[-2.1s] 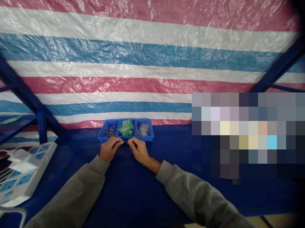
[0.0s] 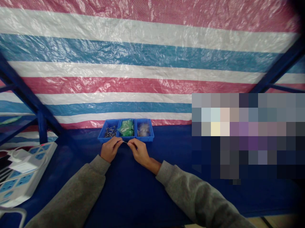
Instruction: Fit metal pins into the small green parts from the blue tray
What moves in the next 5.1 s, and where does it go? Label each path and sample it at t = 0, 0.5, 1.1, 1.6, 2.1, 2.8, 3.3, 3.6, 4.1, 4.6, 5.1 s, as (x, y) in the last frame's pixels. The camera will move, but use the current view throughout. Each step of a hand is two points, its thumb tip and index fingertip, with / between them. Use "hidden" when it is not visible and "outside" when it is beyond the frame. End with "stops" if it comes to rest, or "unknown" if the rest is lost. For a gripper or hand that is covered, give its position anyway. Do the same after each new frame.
left hand: (122, 143)/(123, 141) (121, 142)/(122, 144) (121, 143)/(123, 143) (121, 144)/(122, 145) (121, 144)/(120, 150) (122, 144)/(122, 143) (122, 144)/(121, 149) (123, 146)/(123, 147) (123, 145)/(123, 147) (119, 143)/(119, 148) (121, 144)/(122, 144)
right hand: (130, 144)/(127, 147) (131, 142)/(128, 145) (131, 141)/(129, 144) (130, 142)/(129, 146) (130, 143)/(130, 148) (129, 143)/(132, 151) (129, 143)/(128, 149) (131, 141)/(131, 149) (130, 142)/(132, 152) (128, 143)/(127, 145) (130, 142)/(128, 145)

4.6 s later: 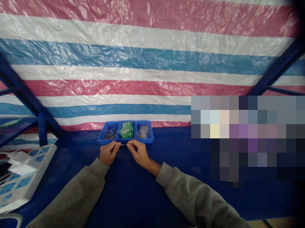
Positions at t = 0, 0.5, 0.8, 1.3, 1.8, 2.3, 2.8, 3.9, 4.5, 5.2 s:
thin metal pin: (123, 144) (125, 144) (125, 144) (125, 143) (125, 143) (126, 142) (124, 145) (125, 143) (127, 145) (135, 144)
left hand: (119, 145)/(119, 150) (121, 146)/(121, 146) (120, 146)/(123, 143) (120, 146)/(123, 143) (120, 145)/(123, 140) (120, 145)/(124, 143) (120, 145)/(123, 142) (120, 144)/(122, 142) (107, 134)/(106, 134) (119, 140)/(118, 134)
right hand: (128, 145)/(127, 147) (130, 144)/(128, 147) (129, 145)/(128, 149) (129, 144)/(128, 148) (131, 144)/(129, 148) (132, 143)/(129, 145) (128, 147)/(126, 145) (130, 144)/(127, 149) (130, 144)/(126, 148) (138, 130)/(135, 129)

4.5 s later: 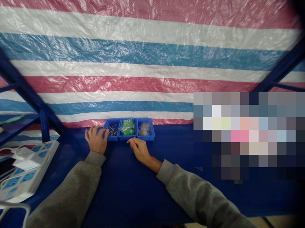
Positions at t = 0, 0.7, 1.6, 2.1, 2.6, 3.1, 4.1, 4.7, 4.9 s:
thin metal pin: (128, 142) (136, 141) (136, 141) (136, 141) (136, 141) hidden hidden (133, 142) (129, 142)
bunch of clear parts bags: (144, 129) (144, 129) (143, 132) (143, 130) (143, 118) (126, 158) (129, 156) stops
left hand: (108, 131)/(107, 131) (120, 137)/(119, 131) (125, 142)/(128, 134) (125, 142)/(128, 134) (123, 139)/(124, 132) (115, 137)/(117, 132) (130, 156)/(133, 146) (129, 152)/(131, 147) (125, 143)/(126, 138)
right hand: (132, 141)/(127, 145) (139, 127)/(136, 126) (145, 135)/(141, 130) (143, 131)/(140, 127) (144, 121)/(141, 117) (127, 159)/(120, 153) (140, 146)/(138, 145) (139, 145)/(137, 144) (135, 145)/(134, 144)

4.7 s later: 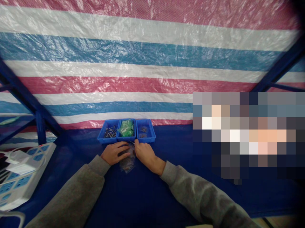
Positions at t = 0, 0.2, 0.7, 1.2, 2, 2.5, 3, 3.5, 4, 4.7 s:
thin metal pin: (132, 143) (127, 143) (125, 142) (126, 141) (127, 141) hidden hidden hidden hidden hidden
bunch of bagged green parts: (126, 129) (126, 129) (126, 129) (126, 129) (126, 129) (126, 129) (125, 130) (123, 131) (123, 127) (128, 151)
left hand: (128, 154)/(130, 148) (124, 145)/(125, 139) (121, 143)/(123, 144) (121, 144)/(123, 141) (122, 143)/(124, 140) (119, 141)/(122, 138) (118, 141)/(122, 138) (118, 141)/(122, 138) (118, 140)/(121, 138) (123, 151)/(125, 143)
right hand: (138, 146)/(136, 145) (134, 147)/(133, 145) (129, 144)/(128, 143) (132, 143)/(130, 146) (133, 143)/(130, 146) (132, 124)/(129, 118) (127, 137)/(126, 129) (127, 135)/(124, 126) (127, 129)/(123, 123) (134, 154)/(125, 140)

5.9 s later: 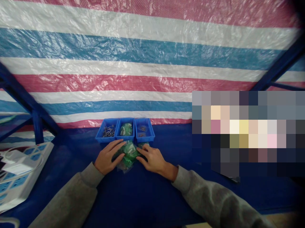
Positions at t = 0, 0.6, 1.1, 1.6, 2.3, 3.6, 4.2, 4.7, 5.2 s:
few small clear parts bags: (142, 131) (142, 131) (142, 131) (141, 131) (142, 120) hidden hidden hidden hidden
left hand: (123, 155)/(126, 143) (128, 163)/(129, 152) (127, 162)/(131, 147) (127, 161)/(131, 146) (124, 156)/(127, 143) (138, 172)/(146, 165) (133, 167)/(138, 153) (126, 152)/(127, 144) (126, 152)/(127, 143)
right hand: (138, 158)/(137, 150) (140, 150)/(138, 143) unknown

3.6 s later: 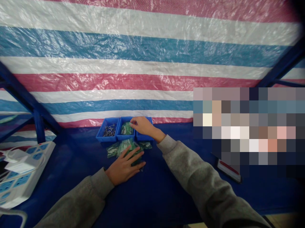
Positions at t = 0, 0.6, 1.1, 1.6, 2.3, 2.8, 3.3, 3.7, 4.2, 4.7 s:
bunch of bagged green parts: (127, 149) (127, 151) (131, 155) stops
smaller bunch of bagged green parts: (126, 129) (124, 130) (123, 130) (123, 131) (129, 144) hidden hidden hidden hidden hidden
left hand: (139, 172)/(148, 164) (134, 167)/(140, 153) (127, 151)/(128, 143) (127, 151)/(128, 143) (115, 144)/(116, 139) (126, 155)/(129, 143) (125, 161)/(130, 150) (127, 168)/(131, 149) (125, 167)/(128, 150) (123, 165)/(127, 150)
right hand: (131, 125)/(130, 124) (126, 135)/(125, 127) unknown

